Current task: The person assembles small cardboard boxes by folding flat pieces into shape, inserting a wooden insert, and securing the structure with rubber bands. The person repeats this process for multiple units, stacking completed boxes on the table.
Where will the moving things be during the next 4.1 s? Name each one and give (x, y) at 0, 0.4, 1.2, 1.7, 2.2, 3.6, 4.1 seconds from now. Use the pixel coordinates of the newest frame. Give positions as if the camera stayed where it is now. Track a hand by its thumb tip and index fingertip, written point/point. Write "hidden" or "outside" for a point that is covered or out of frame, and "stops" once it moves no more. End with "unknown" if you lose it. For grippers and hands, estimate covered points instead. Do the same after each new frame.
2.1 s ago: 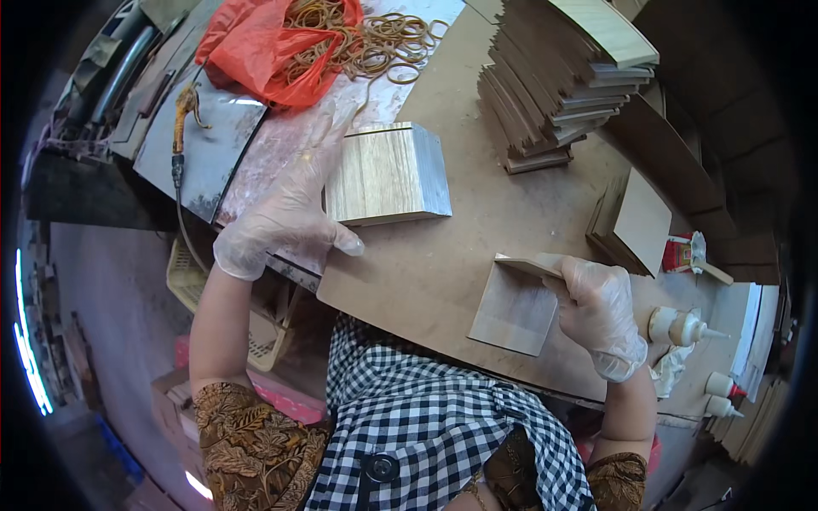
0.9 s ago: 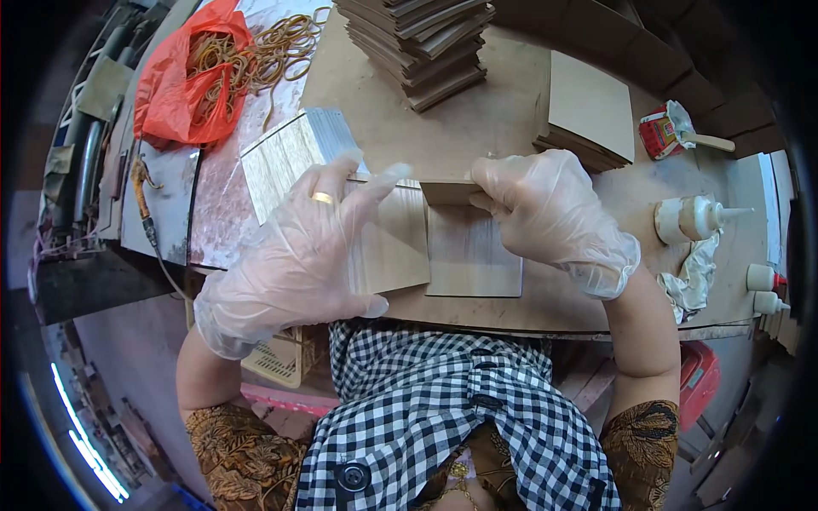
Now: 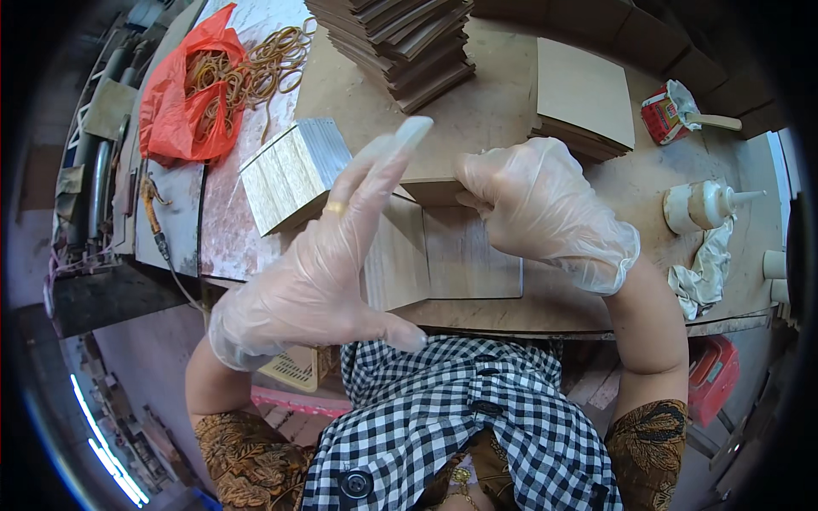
wood-grain side panel: (394, 253) (409, 243) (411, 242) (414, 239) (414, 248) (438, 250) (443, 250)
left hand: (415, 337)/(419, 136) (425, 255)/(373, 134) (434, 262)/(419, 171) (439, 241)/(417, 169) (335, 212)/(330, 142) (445, 304)/(433, 281) (447, 307)/(437, 296)
right hand: (484, 195)/(487, 186) (483, 193)/(482, 184) (465, 205)/(464, 187) (475, 181)/(472, 164) (465, 217)/(456, 111) (451, 268)/(404, 191) (456, 262)/(405, 199)

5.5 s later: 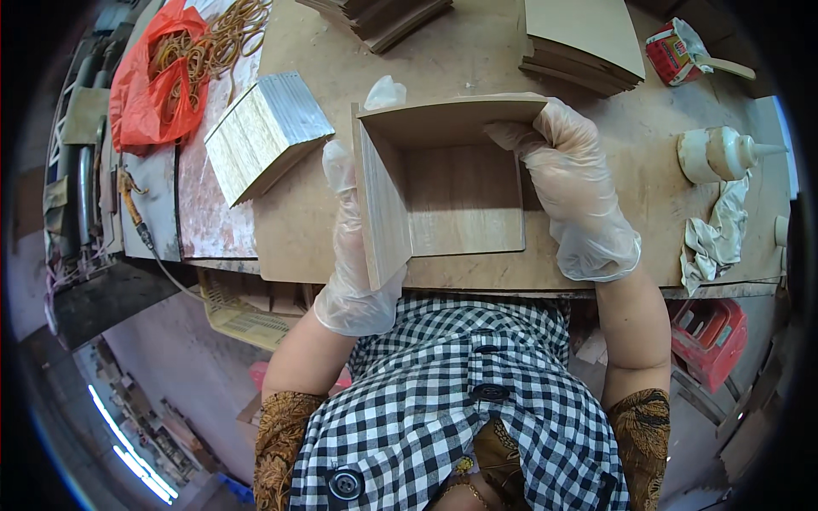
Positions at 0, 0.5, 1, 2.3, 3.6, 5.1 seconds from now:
wood-grain side panel: (382, 204) (389, 189) (383, 199) (383, 199) (385, 192) (393, 193)
wood-grain side panel: (245, 144) (245, 144) (254, 135) (626, 209) (570, 180) (554, 178)
left hand: (313, 161)/(385, 104) (345, 140)/(392, 89) (279, 194)/(219, 84) (164, 158)/(216, 34) (347, 116)/(405, 87) (357, 141)/(420, 93)
right hand: (495, 137)/(476, 107) (504, 137)/(485, 105) (564, 182)/(611, 87) (610, 223)/(612, 203) (550, 200)/(561, 199) (536, 204)/(541, 214)

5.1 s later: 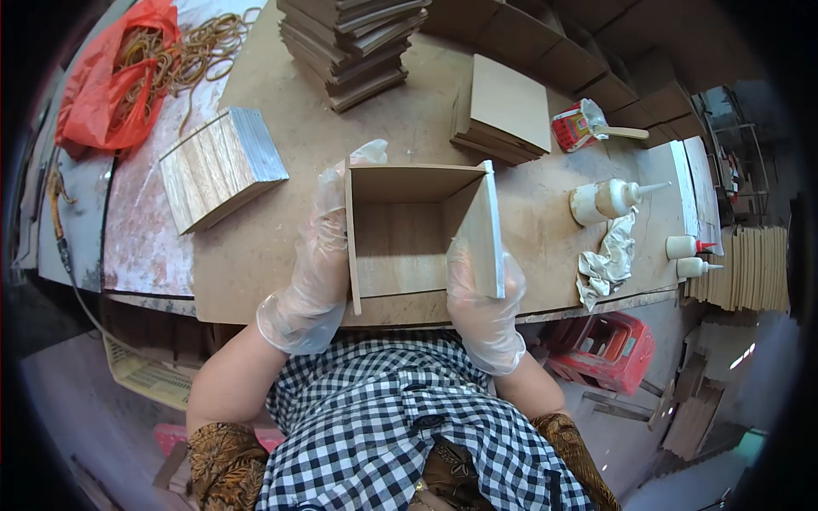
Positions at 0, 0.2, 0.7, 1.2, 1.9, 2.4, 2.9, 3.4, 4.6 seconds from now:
wood-grain side panel: (351, 238) (347, 232) (347, 228) (344, 254) (347, 263) (349, 268) (354, 237) stops
wood-grain grooved panel: (206, 171) (206, 171) (206, 171) (206, 171) (206, 171) (206, 171) (206, 171) (206, 171) (210, 147)
left hand: (333, 188)/(375, 155) (320, 173)/(353, 137) (301, 119)/(381, 125) (363, 155)/(381, 176) (374, 166)/(396, 185) (376, 184)/(395, 164) (180, 161)/(233, 82) (232, 235)/(195, 114) (258, 334)/(144, 35)
right hand: (457, 251)/(462, 259) (426, 266)/(473, 201) (543, 167)/(477, 131) (480, 162)/(431, 162) (483, 165)/(441, 178) (479, 165)/(440, 184) (536, 166)/(487, 149) (524, 205)/(497, 193) (631, 276)/(630, 187)

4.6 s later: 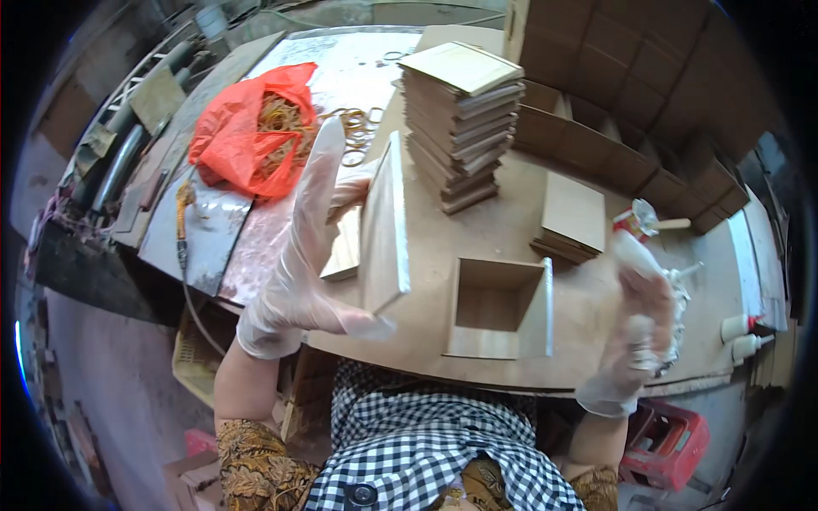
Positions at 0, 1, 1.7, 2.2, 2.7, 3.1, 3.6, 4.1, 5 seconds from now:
wood-grain grooved panel: (385, 230) (505, 268) (494, 216) (510, 289) (504, 297) (502, 298) (498, 301) stops
left hand: (385, 343)/(332, 139) (526, 368)/(474, 175) (489, 394)/(433, 117) (443, 392)/(450, 235) (452, 380)/(451, 242) (454, 381)/(453, 241) (455, 378)/(453, 244) (459, 381)/(453, 246) (456, 391)/(454, 244)
right hand: (641, 334)/(647, 269) (507, 383)/(541, 162) (503, 371)/(492, 140) (520, 371)/(518, 225) (527, 360)/(500, 243) (525, 363)/(499, 247) (529, 364)/(495, 260) stops

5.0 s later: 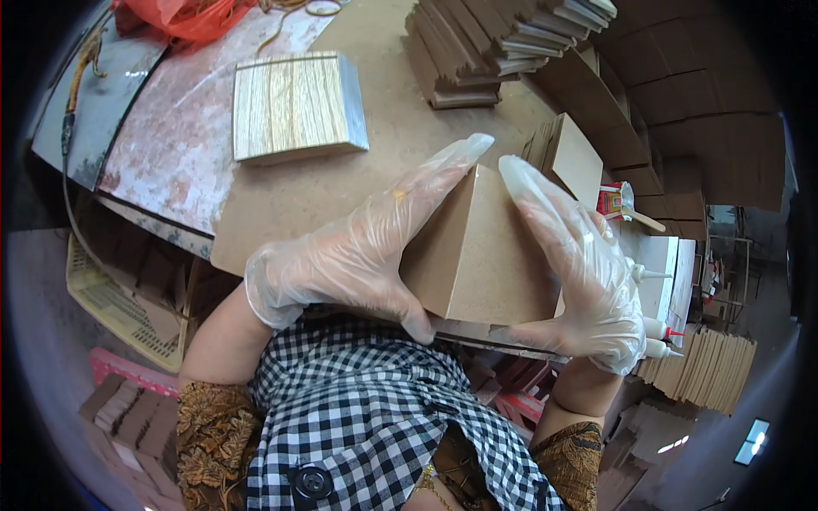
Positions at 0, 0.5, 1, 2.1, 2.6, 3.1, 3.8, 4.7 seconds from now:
wood-grain grooved panel: (504, 253) (503, 254) (507, 257) (496, 249) (491, 251) (484, 251) (490, 255) (509, 260)
left hand: (418, 347)/(470, 156) (432, 340)/(464, 146) (417, 343)/(455, 144) (462, 338)/(510, 180) (444, 329)/(506, 191) (434, 332)/(496, 192) (450, 328)/(520, 196) (496, 216)/(486, 138)
right hand: (508, 328)/(521, 196) (498, 321)/(519, 191) (504, 353)/(547, 174) (453, 322)/(542, 233) (464, 318)/(535, 230) (466, 321)/(530, 232) (454, 306)/(546, 236) (558, 216)/(535, 174)

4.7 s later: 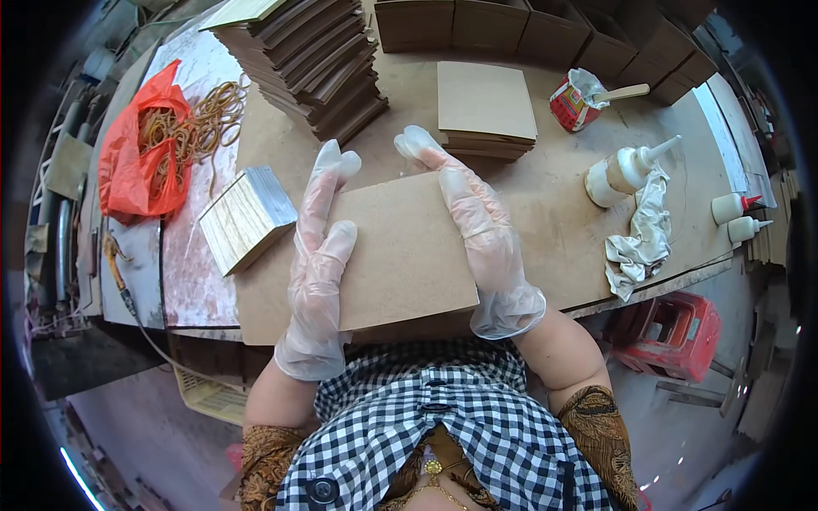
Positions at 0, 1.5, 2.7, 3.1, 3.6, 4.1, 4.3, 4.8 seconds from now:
tan rubber band: hidden hidden hidden hidden (194, 143) (178, 152) (173, 183) (176, 158)
left hand: (355, 227)/(340, 162) (245, 259)/(290, 169) (142, 172)/(165, 180) (215, 126)/(207, 123) (184, 131)/(184, 128) (166, 139)/(171, 122) (166, 163)/(177, 145) (163, 163)/(164, 160)
right hand: (451, 174)/(415, 149) (476, 193)/(470, 107) (582, 194)/(547, 206) (552, 207)/(532, 251) (546, 210)/(530, 253) (621, 185)/(591, 175) (587, 177)/(562, 170) (553, 162)/(524, 148)

